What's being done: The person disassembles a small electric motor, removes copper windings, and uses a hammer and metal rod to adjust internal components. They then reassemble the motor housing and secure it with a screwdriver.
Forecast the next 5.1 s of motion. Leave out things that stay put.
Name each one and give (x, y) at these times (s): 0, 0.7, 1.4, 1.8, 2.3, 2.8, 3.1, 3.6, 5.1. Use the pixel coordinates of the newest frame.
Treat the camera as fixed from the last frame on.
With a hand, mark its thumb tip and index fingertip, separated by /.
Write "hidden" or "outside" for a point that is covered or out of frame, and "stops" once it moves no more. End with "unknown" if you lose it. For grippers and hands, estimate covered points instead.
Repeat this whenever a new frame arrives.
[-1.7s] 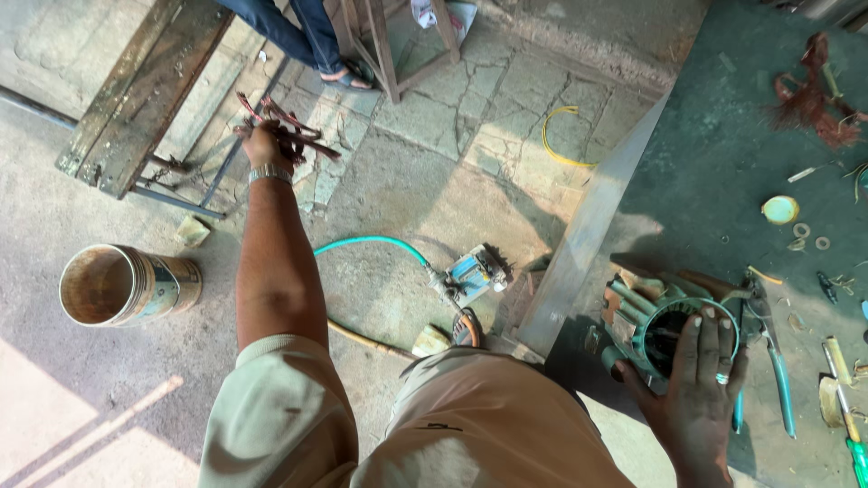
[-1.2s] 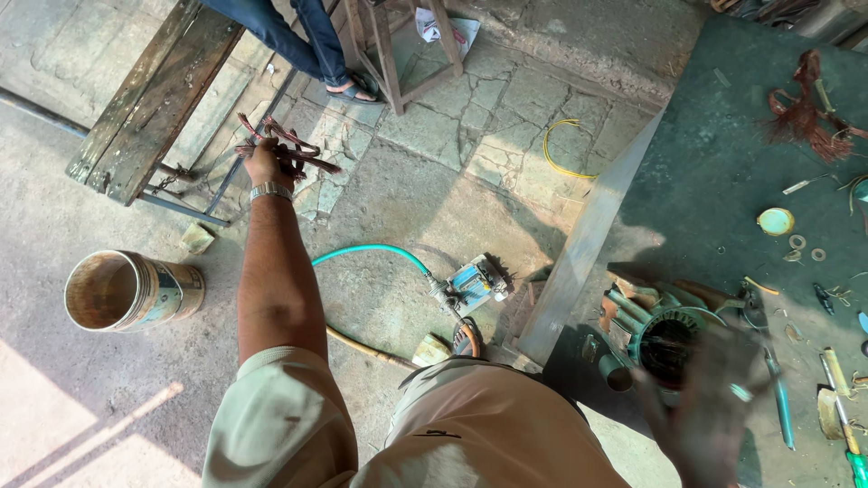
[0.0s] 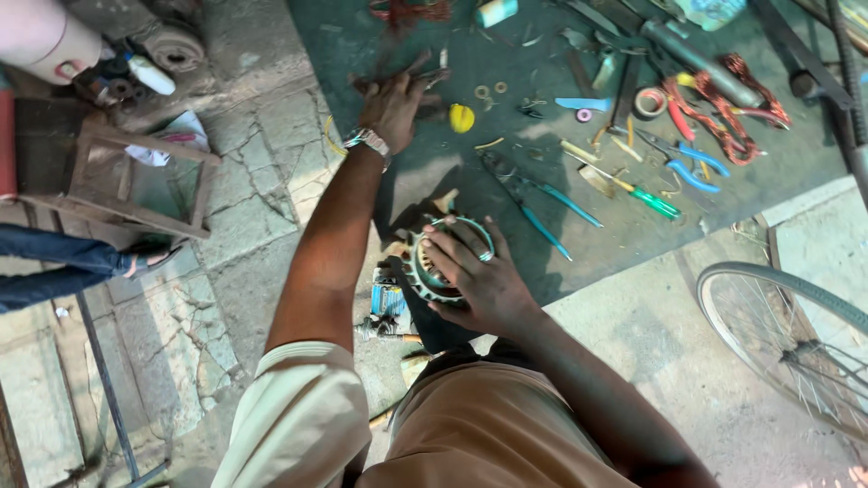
bundle of dark copper windings: (400, 84) (375, 134) stops
green finned motor housing: (445, 258) (400, 254) (400, 254) (392, 273) (392, 279) (403, 258) (399, 253) (413, 241) (399, 256)
large teal-handled cutting pliers: (529, 197) (529, 197) (529, 197) (529, 197) (486, 220) (490, 239) (465, 275) (450, 278) (528, 234)
small round yellow cap: (461, 118) (453, 131) (491, 49) stops
left hand: (409, 120)/(419, 73) (304, 285)/(301, 298) (296, 349)/(301, 354) (418, 260)/(408, 257) (400, 261)/(393, 246) (414, 276)/(393, 259) (371, 268)/(370, 246) (394, 286)/(373, 269) (375, 300)/(361, 293)
right hand: (436, 303)/(428, 241) (461, 151)/(465, 117) (532, 189)/(527, 169) (514, 265)/(523, 220) (507, 255)/(499, 224) (530, 269)/(525, 251) (535, 304)/(525, 276) (532, 310)/(528, 273) (563, 243)/(560, 222)

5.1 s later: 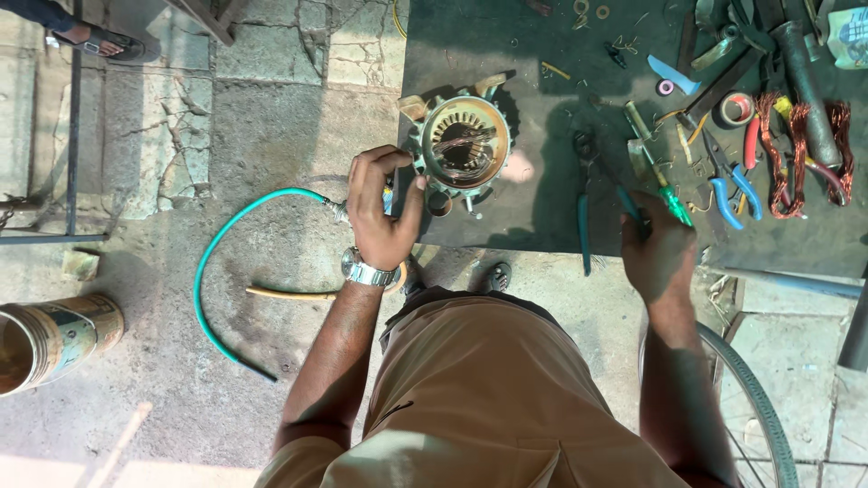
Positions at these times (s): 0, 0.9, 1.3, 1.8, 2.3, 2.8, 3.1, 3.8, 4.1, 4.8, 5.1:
green finned motor housing: (461, 142) (427, 173) (420, 133) (433, 122) (466, 159) (492, 120) (509, 111) (503, 139) (494, 129) (471, 128) (471, 125)
large teal-handled cutting pliers: (598, 187) (583, 207) stops
ribbed metal rod: outside outside outside outside outside outside outside outside outside outside (643, 227)
left hand: (414, 178)/(404, 163) (436, 178)/(447, 147) (408, 109)/(425, 89) (411, 81)/(429, 65) (439, 105)/(458, 106) (458, 55)/(468, 77) (460, 40)/(469, 42) (523, 75)/(496, 73) (524, 71)/(501, 91) (476, 80)/(467, 114) (489, 77)/(477, 112)
right hand: (624, 214)/(634, 191) (496, 250)/(495, 223) (409, 232)/(407, 204) (419, 173)/(417, 174) (451, 106)/(454, 104) (463, 53)/(480, 59) (463, 188)/(464, 175) (531, 230)/(533, 212) (837, 243)/(834, 233) (852, 273)/(833, 269) (692, 295)/(688, 282)

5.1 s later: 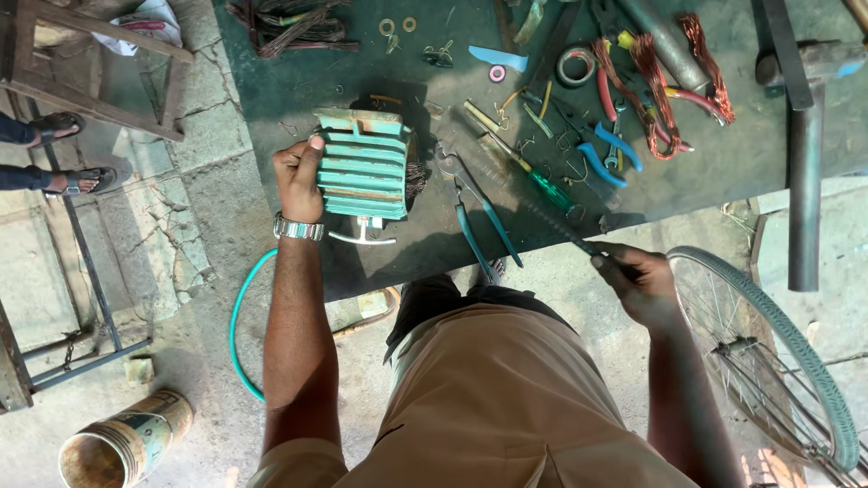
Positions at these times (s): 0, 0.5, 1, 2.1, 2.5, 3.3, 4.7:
green finned motor housing: (361, 167) (366, 169) (390, 179) (350, 171) (359, 170) (363, 155) (368, 134)
ribbed metal rod: (536, 210) (505, 228) (500, 222) (505, 190) (470, 200) (490, 182) (515, 151)
metal hammer with blue-marked head: (807, 129) (807, 129) (807, 129) (807, 129) (807, 129) (811, 122) (826, 307)
left hand: (317, 140)/(326, 169) (323, 141)/(332, 166) (344, 180)/(344, 159) (348, 188)/(345, 155) (446, 203)/(446, 189) (444, 180)/(437, 167) (457, 147)/(453, 141)
right hand: (598, 262)/(593, 250) (561, 261)/(557, 245) (533, 249)/(520, 220) (521, 212)/(520, 189) (487, 210)/(485, 187) (785, 161)/(831, 150) (753, 296)/(782, 286)

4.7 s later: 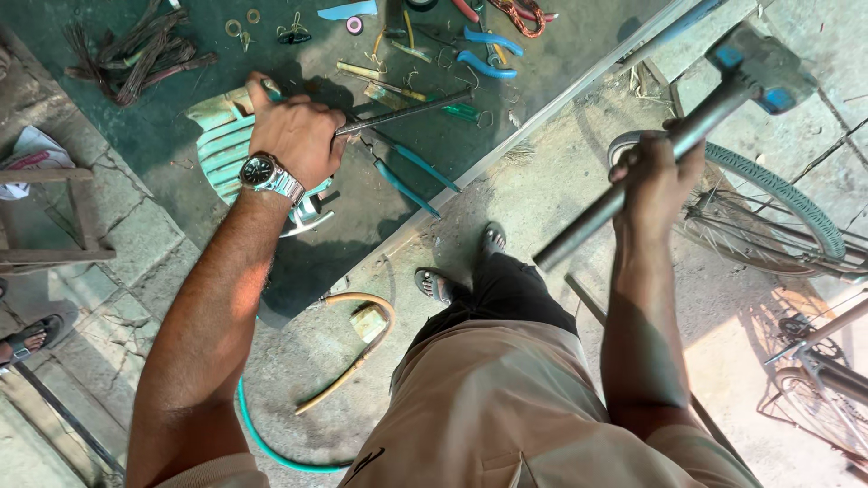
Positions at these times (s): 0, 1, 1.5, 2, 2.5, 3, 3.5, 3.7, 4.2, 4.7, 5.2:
green finned motor housing: (251, 156) (268, 171) (295, 155) (293, 141) (272, 156) (285, 144) (294, 136) (292, 131) (303, 122) (305, 121) (317, 118)
ribbed metal rod: (393, 115) (395, 131) (415, 120) (414, 122) (401, 109) (399, 112) (397, 115) (395, 117) (418, 114) (409, 116) (420, 114)
metal hammer with blue-marked head: (705, 119) (521, 133) (536, 128) (605, 125) (622, 34) (587, 15) stops
left hand: (340, 134)/(334, 131) (337, 168)/(333, 151) (363, 155)/(368, 136) (366, 136)/(374, 102) (356, 148)/(351, 127) (359, 146)/(360, 133) (372, 132)/(376, 109) (378, 138)/(371, 108) (382, 128)/(378, 114) (376, 134)/(378, 121) (384, 129)/(386, 116)
right hand: (645, 141)/(666, 121) (524, 166)/(520, 145) (533, 168)/(528, 146) (589, 154)/(585, 138) (611, 35)/(625, 42) (437, 96)/(424, 77) (417, 118)/(399, 101) (416, 115)/(402, 102) (433, 121)/(421, 103) (419, 123)/(406, 106) (429, 121)/(415, 101)

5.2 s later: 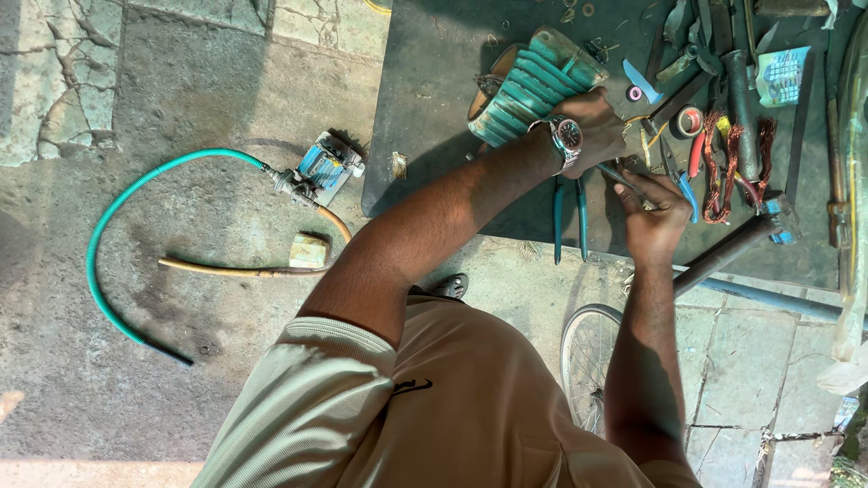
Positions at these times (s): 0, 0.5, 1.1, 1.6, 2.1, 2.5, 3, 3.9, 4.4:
green finned motor housing: (533, 91) (525, 85) (507, 89) (510, 79) (529, 78) (525, 79) (528, 74) stops
ribbed metal rod: (614, 176) (617, 168) (612, 173) (596, 167) (613, 159) (615, 164) (609, 159) (599, 152) (598, 152)
metal hammer with blue-marked head: (746, 236) (746, 236) (742, 236) (752, 283) (659, 261) (674, 265) (772, 309) (675, 259) (647, 252)
left hand: (571, 155)/(582, 148) (586, 169)/(604, 139) (567, 159)/(566, 144) (561, 153)/(561, 138) (578, 150)/(573, 134) (571, 148)/(563, 130) (572, 144)/(570, 129) (566, 144)/(573, 121) (574, 140)/(569, 123)
right hand: (617, 188)/(628, 167) (621, 181)/(629, 164) (707, 247)/(752, 257) (710, 295)/(715, 294) (645, 276)/(649, 262) (669, 277)/(680, 269) (744, 296)/(750, 296) (660, 278)/(664, 265) (631, 276)/(639, 260)

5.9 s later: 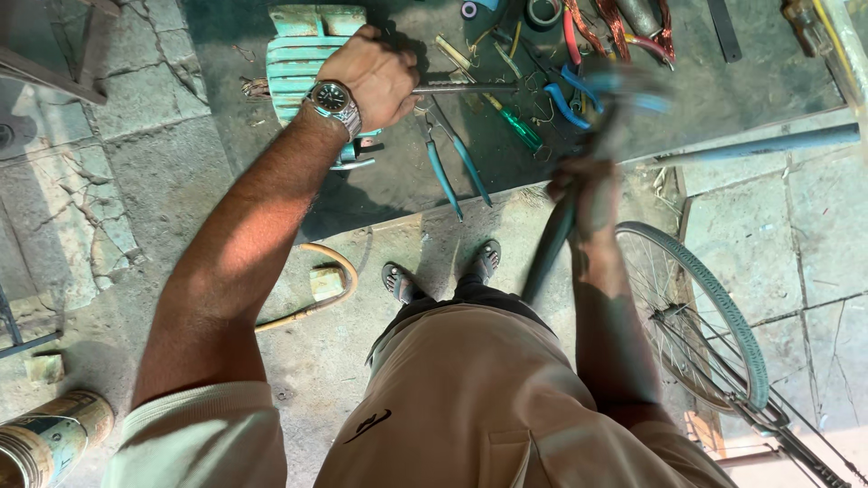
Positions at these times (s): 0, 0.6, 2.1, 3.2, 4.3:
green finned motor housing: (315, 75) (331, 81) (298, 73) (303, 75) (333, 78)
ribbed metal rod: (458, 88) (465, 90) (426, 102) (429, 76) (451, 92)
metal hammer with blue-marked head: (604, 142) (707, 152) (635, 150) (520, 153) (594, 154)
left hand: (406, 104)/(390, 88) (409, 104)/(400, 97) (403, 115)/(383, 95) (402, 94)/(391, 82) (428, 110)/(405, 91)
right hand: (580, 156)/(589, 146) (676, 163)/(678, 145) (603, 171)/(618, 150) (510, 193)/(510, 167) (578, 179)/(582, 156)

